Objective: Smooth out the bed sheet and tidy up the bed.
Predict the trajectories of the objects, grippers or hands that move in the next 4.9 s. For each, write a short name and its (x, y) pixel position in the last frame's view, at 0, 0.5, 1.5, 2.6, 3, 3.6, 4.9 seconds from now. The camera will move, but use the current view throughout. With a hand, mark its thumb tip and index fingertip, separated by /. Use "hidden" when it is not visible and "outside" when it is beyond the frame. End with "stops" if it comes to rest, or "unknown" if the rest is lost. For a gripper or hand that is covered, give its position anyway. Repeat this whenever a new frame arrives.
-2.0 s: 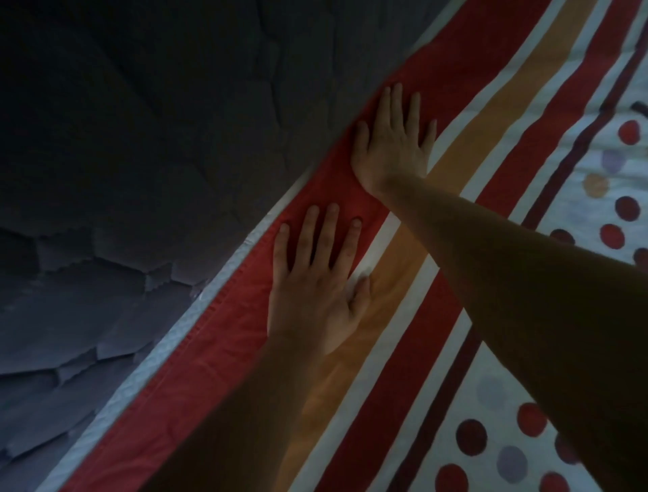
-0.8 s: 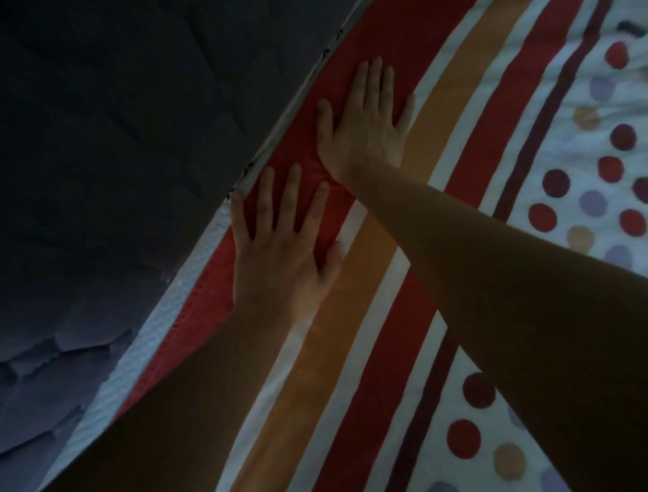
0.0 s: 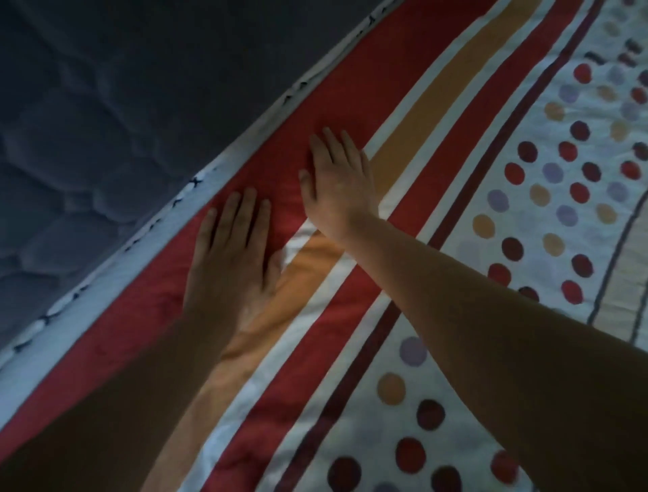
striped and dotted bed sheet: (456, 223) (336, 341) (149, 458) (296, 423) (296, 424) (288, 431) outside
left hand: (278, 246)/(256, 202) (37, 429)/(14, 385) outside (68, 378)/(52, 339) (62, 349)/(52, 341) (76, 351)/(70, 330) outside
right hand: (304, 167)/(318, 132) (72, 354)/(68, 331) outside (139, 275)/(137, 253) (143, 269)/(155, 262) (137, 268)/(147, 253) outside

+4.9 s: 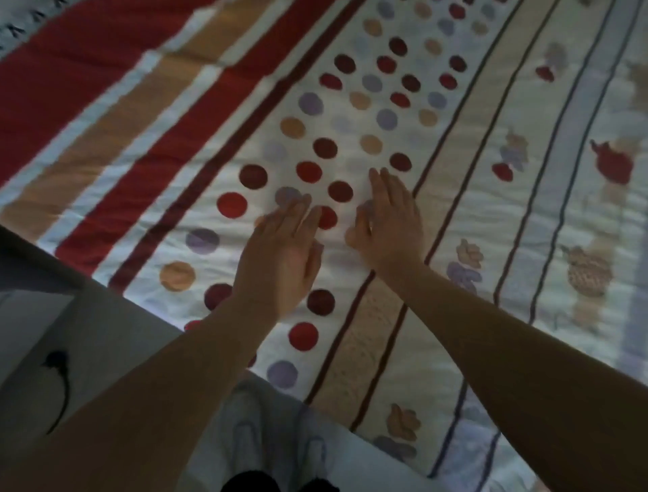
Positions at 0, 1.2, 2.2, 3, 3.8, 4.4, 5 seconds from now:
striped and dotted bed sheet: (425, 172) (494, 326) (614, 437) outside outside outside outside
left hand: (316, 241)/(312, 210) (426, 407)/(423, 348) outside/(546, 467) outside outside outside outside
right hand: (362, 204)/(378, 171) (433, 368)/(450, 332) outside/(601, 480) outside outside outside outside

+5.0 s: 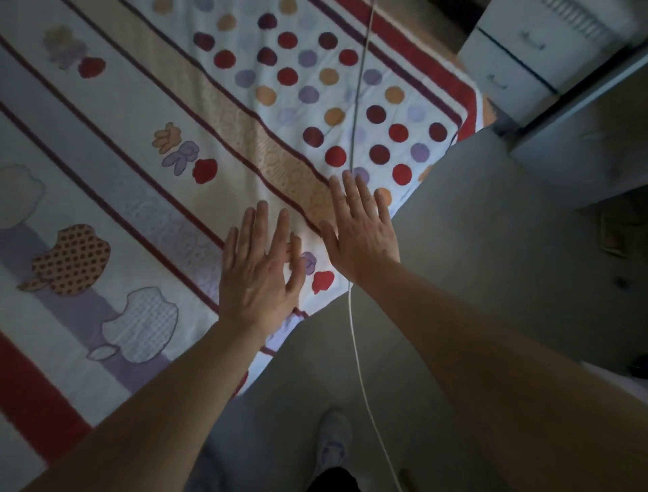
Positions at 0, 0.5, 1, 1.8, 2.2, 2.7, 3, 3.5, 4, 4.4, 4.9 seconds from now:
striped and dotted bed sheet: (192, 193) (214, 102) (264, 94) (337, 103) (367, 84) (385, 73) (396, 68) (406, 63) (416, 50) (416, 26) (417, 35)
white power cable: (352, 167) (352, 167) (399, 147) (447, 137) (459, 107) (378, 63) stops
left hand: (302, 255)/(279, 211) (301, 159)/(281, 121) (340, 160)/(321, 126) (411, 186)/(394, 149) (466, 179)/(458, 147) (442, 145)/(440, 138) (463, 136)/(450, 129) (465, 126)/(455, 127) (480, 120)/(474, 120) (480, 58)/(474, 64) (458, 62)/(462, 61)
right hand: (326, 215)/(340, 177) (301, 143)/(312, 112) (341, 121)/(354, 93) (423, 120)/(444, 100) (456, 114)/(479, 96) (473, 101)/(474, 113) (479, 100)/(478, 111) (483, 102)/(485, 111) (499, 100)/(494, 114) (496, 77)/(490, 83) (477, 85)/(476, 88)

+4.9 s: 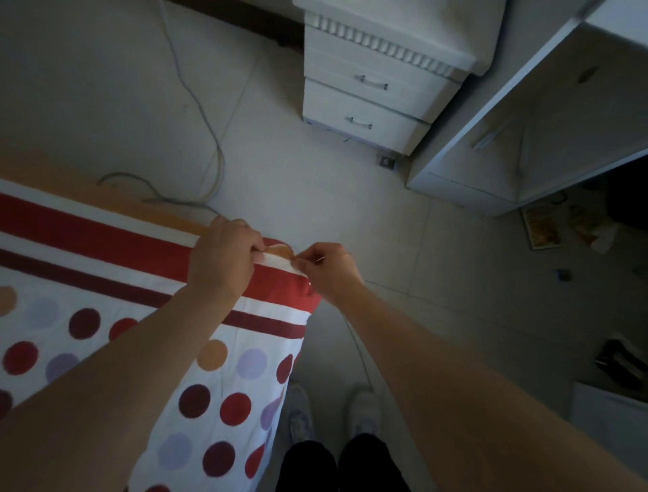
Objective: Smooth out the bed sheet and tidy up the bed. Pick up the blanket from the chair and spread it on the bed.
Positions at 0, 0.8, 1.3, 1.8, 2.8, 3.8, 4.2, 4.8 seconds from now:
striped and dotted bed sheet: (152, 314) (121, 375) (121, 375) (121, 375) (121, 375) (121, 375) (121, 375) hidden
left hand: (255, 253)/(261, 247) (259, 192)/(248, 160) outside unknown
right hand: (297, 261)/(298, 263) (294, 202)/(301, 180) outside unknown

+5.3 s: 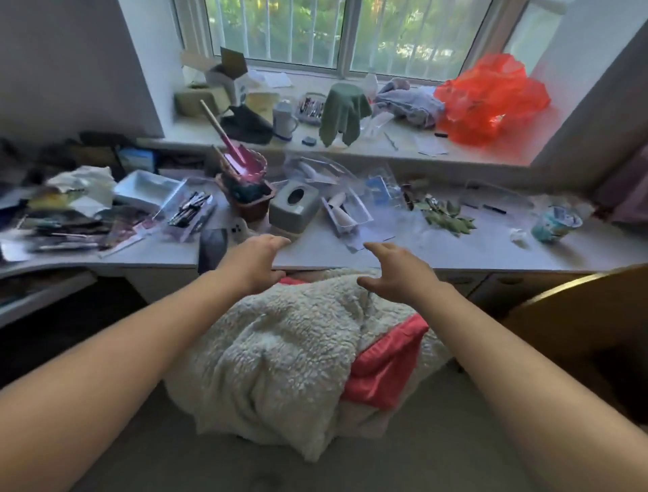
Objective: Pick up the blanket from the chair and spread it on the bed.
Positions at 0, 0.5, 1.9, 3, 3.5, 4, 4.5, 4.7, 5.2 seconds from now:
cream fleece blanket with red trim: (299, 355) (299, 355) (305, 351) (322, 350) (418, 340) (584, 408) outside outside hidden
left hand: (286, 274)/(288, 238) (290, 313)/(282, 264) (292, 321)/(286, 285) (320, 317)/(323, 295) (467, 303)/(480, 275) outside outside unknown
right hand: (357, 278)/(366, 239) (341, 304)/(350, 255) (340, 316)/(352, 289) (390, 311)/(389, 299) (580, 340)/(575, 319) outside unknown

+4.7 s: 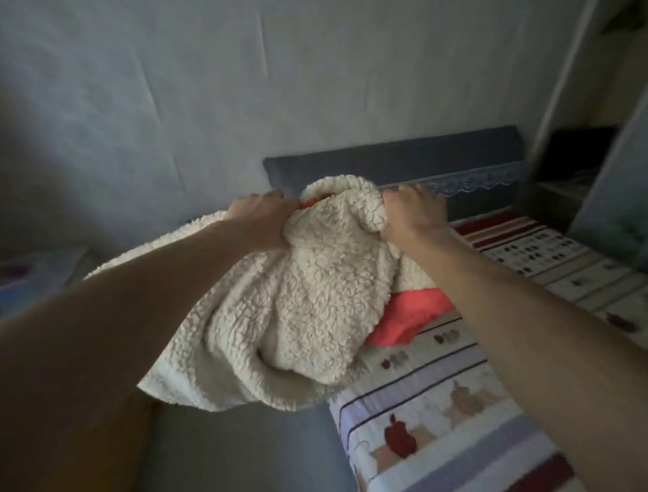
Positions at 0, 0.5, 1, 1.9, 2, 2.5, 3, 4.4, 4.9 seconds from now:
cream fleece blanket with red trim: (304, 299) (478, 265) outside outside outside outside outside outside outside
left hand: (298, 245)/(306, 207) (495, 200)/(514, 175) outside outside outside outside outside outside (638, 459)/outside
right hand: (388, 230)/(387, 206) (593, 206)/(610, 192) outside outside outside outside outside outside outside

